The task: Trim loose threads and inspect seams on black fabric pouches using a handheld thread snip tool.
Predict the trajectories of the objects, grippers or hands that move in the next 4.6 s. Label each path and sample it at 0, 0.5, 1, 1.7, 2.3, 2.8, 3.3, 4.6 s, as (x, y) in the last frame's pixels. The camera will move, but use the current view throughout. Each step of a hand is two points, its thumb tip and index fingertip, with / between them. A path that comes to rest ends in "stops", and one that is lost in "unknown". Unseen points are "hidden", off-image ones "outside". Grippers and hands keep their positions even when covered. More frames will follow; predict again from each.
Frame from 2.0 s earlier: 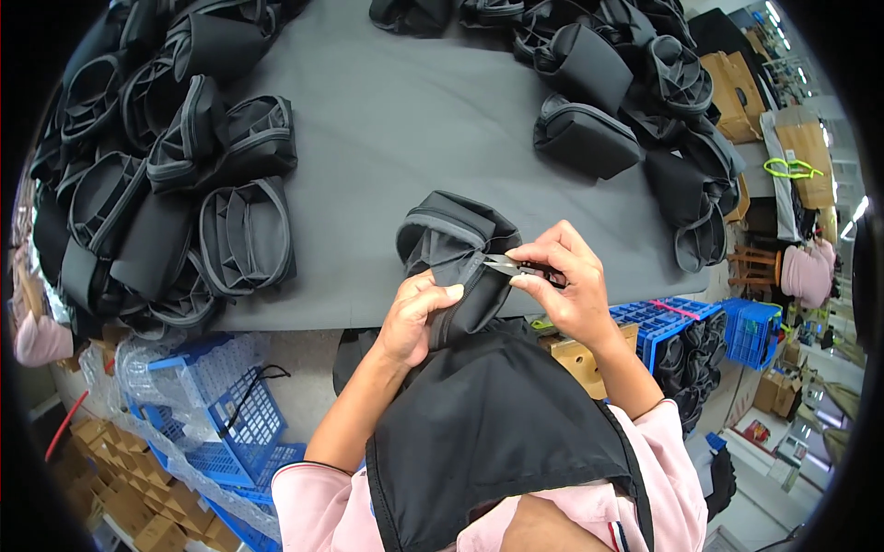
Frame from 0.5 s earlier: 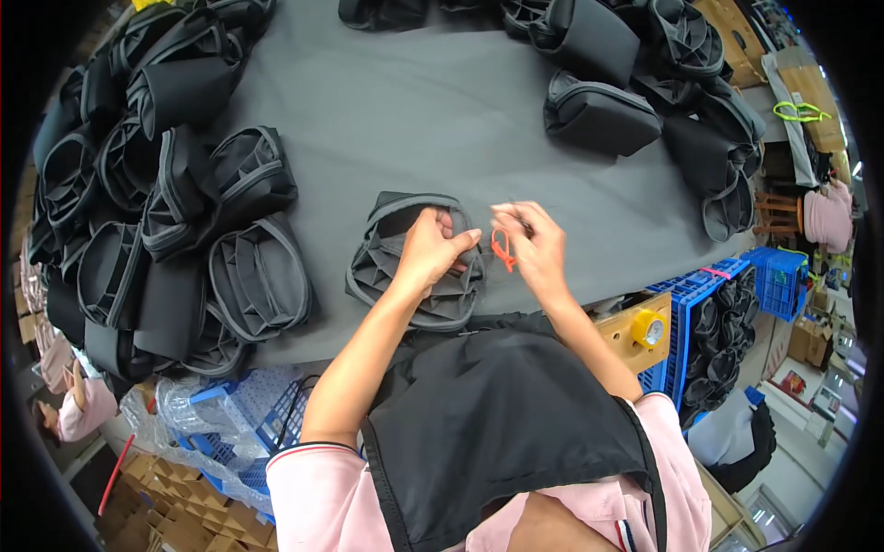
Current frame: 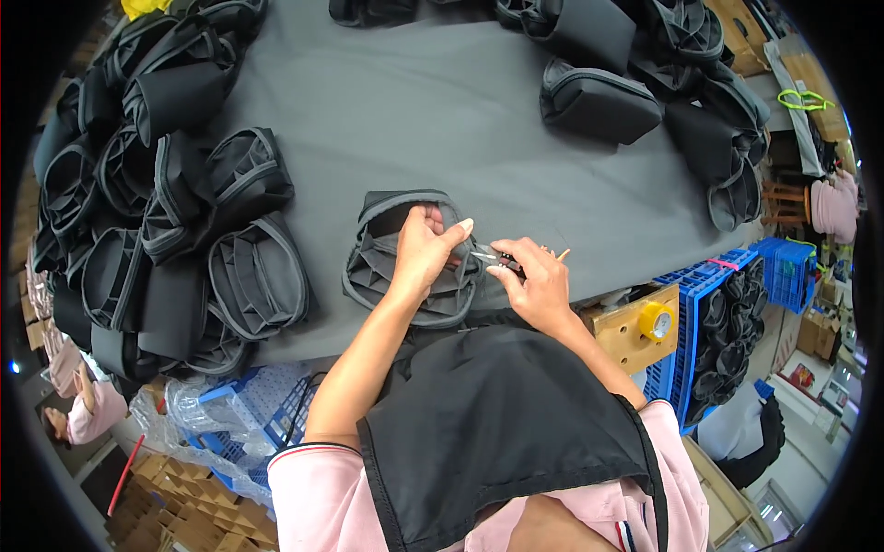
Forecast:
black thread snips with orange cord: (500, 259) (492, 259) (495, 258) (510, 224) (508, 209) (504, 213) (504, 229) (490, 210)
black fabric pouch with grey zipper: (412, 258) (411, 257) (411, 257) (422, 241) (423, 231) (416, 230) (419, 230) (428, 243)
left hand: (470, 222)/(444, 217) (470, 221)/(445, 216) (470, 221)/(445, 216) (499, 255)/(449, 228) (479, 235)/(451, 224) (465, 222)/(444, 224) (470, 212)/(454, 219) (486, 242)/(471, 233)
right hand: (493, 270)/(499, 248) (493, 267)/(495, 251) (494, 265)/(495, 249) (493, 230)/(499, 229) (487, 222)/(491, 217) (481, 234)/(481, 223) (510, 238)/(509, 219) (478, 219)/(486, 203)

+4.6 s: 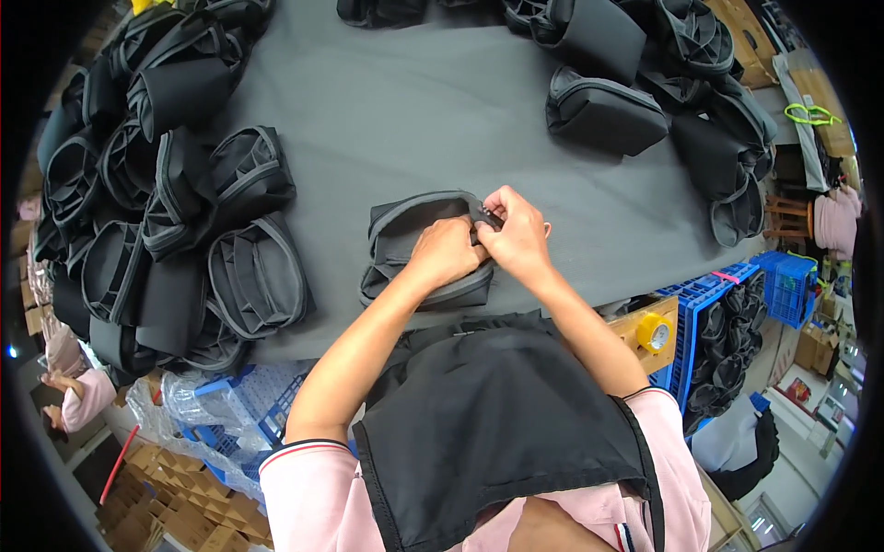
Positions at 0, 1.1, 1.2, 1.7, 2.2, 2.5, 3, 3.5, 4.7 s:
black thread snips with orange cord: (492, 218) (513, 235) (516, 235) (524, 267) (519, 270) (537, 264) (603, 221) (637, 121) (547, 216)
black fabric pouch with grey zipper: (428, 248) (440, 261) (441, 261) (436, 259) (438, 263) (424, 255) (107, 194) stops
black fabric pouch with grey zipper: (606, 112) (606, 112) (606, 112) (606, 112) (606, 112) (606, 112) (606, 112) (589, 104) (410, 180)
left hand: (486, 250)/(471, 240) (491, 252)/(483, 242) (495, 249)/(487, 239) (474, 228)/(474, 228) (474, 236)/(471, 239) (418, 239)/(425, 236) (109, 241)/(75, 231) (174, 162)/(145, 120) (464, 223)/(415, 202)
right hand: (479, 227)/(488, 211) (511, 241)/(514, 223) (513, 242)/(517, 225) (520, 276)/(523, 255) (516, 278)/(518, 260) (531, 276)/(534, 259) (591, 209)/(589, 194) (628, 114)/(645, 87) (527, 212)/(518, 209)

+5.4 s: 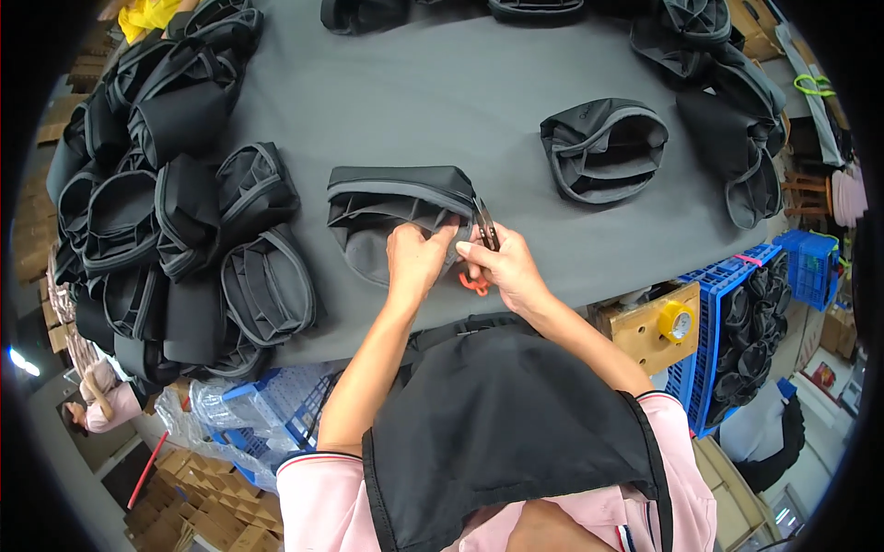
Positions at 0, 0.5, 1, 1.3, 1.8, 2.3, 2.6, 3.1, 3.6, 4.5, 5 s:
black thread snips with orange cord: (486, 228) (510, 241) (506, 241) (502, 245) (505, 243) (500, 245) (497, 245) (500, 240) (500, 240) (508, 259) (492, 264)
left hand: (453, 221)/(435, 246) (464, 230)/(442, 248) (467, 235)/(444, 248) (467, 240)/(445, 251) (465, 239)/(444, 250) (462, 239)/(440, 257) (462, 240)/(439, 256) (463, 239)/(439, 257) (462, 238)/(440, 255) (469, 222)/(440, 246) (471, 221)/(438, 247)
right hand: (463, 246)/(471, 246) (505, 250)/(507, 233) (510, 252)/(507, 235) (510, 255)/(507, 241) (505, 254)/(503, 239) (503, 255)/(501, 238) (501, 253)/(498, 238) (503, 251)/(502, 237) (504, 250)/(501, 236) (500, 265)/(500, 249) (489, 270)/(489, 255)

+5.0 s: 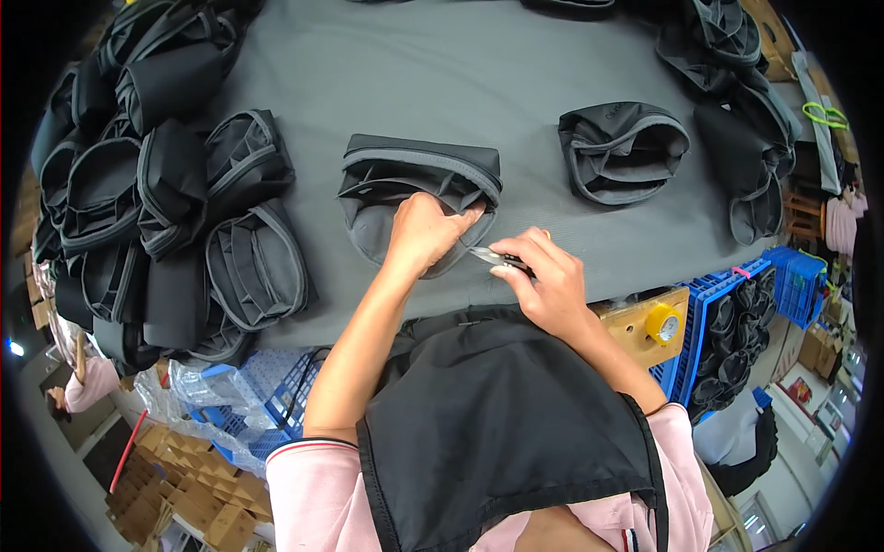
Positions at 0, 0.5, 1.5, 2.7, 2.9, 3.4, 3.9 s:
black thread snips with orange cord: (503, 259) (496, 237) (528, 265) (519, 272) (521, 271) (517, 283) (527, 289)
black fabric pouch with grey zipper: (420, 197) (414, 207) (422, 256) (424, 265) (427, 269) (441, 271) (445, 269)
left hand: (480, 211)/(442, 235) (457, 272)/(441, 224) (489, 306)/(485, 287) (481, 291)/(475, 294) (478, 289)/(463, 305) (463, 295)/(462, 310) (473, 297)/(463, 310)
right hand: (498, 264)/(501, 250) (476, 244)/(471, 224) (513, 271)/(521, 250) (510, 284)/(509, 261) (516, 285)/(513, 261) (511, 298)/(512, 273) (521, 303)/(522, 280)

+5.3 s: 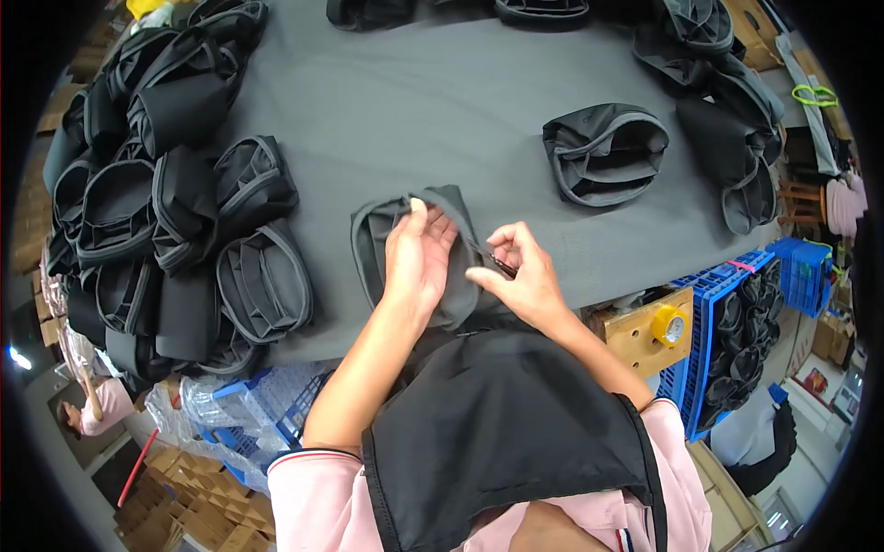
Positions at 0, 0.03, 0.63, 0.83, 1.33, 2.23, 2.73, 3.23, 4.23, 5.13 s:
black thread snips with orange cord: (495, 261) (492, 255) (479, 234) (467, 208) (514, 256) (513, 263) (505, 220) (494, 217) (522, 238) (469, 201)
black fabric pouch with grey zipper: (413, 254) (418, 250) (400, 238) (404, 265) (405, 273) (412, 256) (415, 248) (412, 245) (418, 248) (420, 253)
left hand: (420, 202)/(432, 200) (429, 203)/(439, 197) (448, 261)/(435, 246) (471, 259)/(442, 262) (459, 242)/(436, 250) (452, 211)/(442, 224) (470, 247)/(443, 234) (455, 236)/(437, 230) (462, 225)/(445, 222) (474, 235)/(458, 227)
right hand: (478, 273)/(494, 247) (479, 266)/(494, 242) (458, 241)/(474, 234) (448, 217)/(457, 206) (494, 258)/(499, 240) (488, 264)/(501, 247) (483, 233)/(486, 228) (477, 241)/(475, 233) (498, 243)/(503, 253) (474, 211)/(474, 197)

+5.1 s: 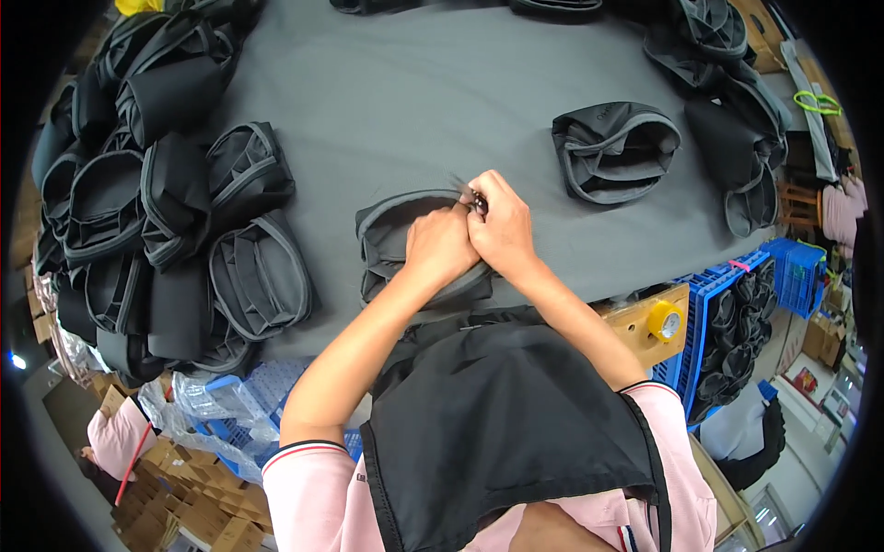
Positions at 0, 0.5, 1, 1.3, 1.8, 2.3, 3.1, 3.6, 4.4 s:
black thread snips with orange cord: (474, 197) (526, 240) (503, 226) (508, 230) (517, 259) (521, 256) (550, 260) (627, 244) (671, 212)
black fabric pouch with grey zipper: (421, 250) (427, 246) (437, 255) (437, 256) (435, 250) (440, 252) (318, 247) hidden hidden
left hand: (477, 232)/(460, 223) (483, 234)/(455, 232) (487, 249)/(455, 244) (489, 249)/(460, 245) (478, 229)/(471, 224) (481, 227)/(480, 219) (277, 209)/(279, 235) (73, 220)/(35, 241) (587, 210)/(613, 187)
right hand: (478, 208)/(479, 194) (512, 242)/(522, 222) (504, 234)/(507, 213) (511, 236)/(515, 219) (516, 270)/(517, 248) (518, 264)/(520, 248) (536, 266)/(542, 246) (611, 224)/(613, 214) (661, 195)/(647, 186)

